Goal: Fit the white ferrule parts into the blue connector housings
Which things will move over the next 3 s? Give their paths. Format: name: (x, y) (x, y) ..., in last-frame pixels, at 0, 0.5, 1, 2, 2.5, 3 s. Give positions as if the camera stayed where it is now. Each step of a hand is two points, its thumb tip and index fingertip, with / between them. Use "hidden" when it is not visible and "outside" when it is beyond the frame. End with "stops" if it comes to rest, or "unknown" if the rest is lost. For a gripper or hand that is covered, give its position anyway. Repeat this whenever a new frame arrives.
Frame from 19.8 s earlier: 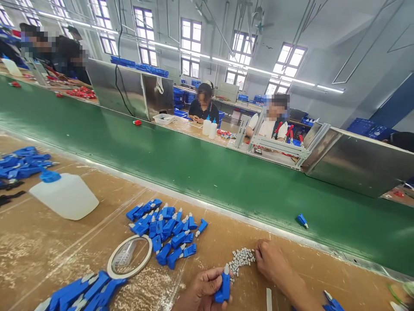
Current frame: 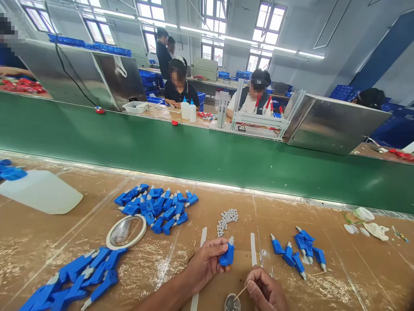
thin wooden stick: (241, 292) (249, 255) (241, 251) hidden hidden hidden
right hand: (250, 278)/(245, 287) (258, 255)/(251, 254) (247, 255)/(240, 252) unknown

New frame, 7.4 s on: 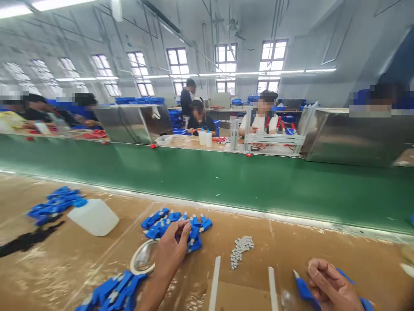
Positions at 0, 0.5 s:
left hand: (188, 224)/(188, 225) (297, 309)/(303, 302)
right hand: (305, 264)/(304, 266) (340, 262)/(340, 265)

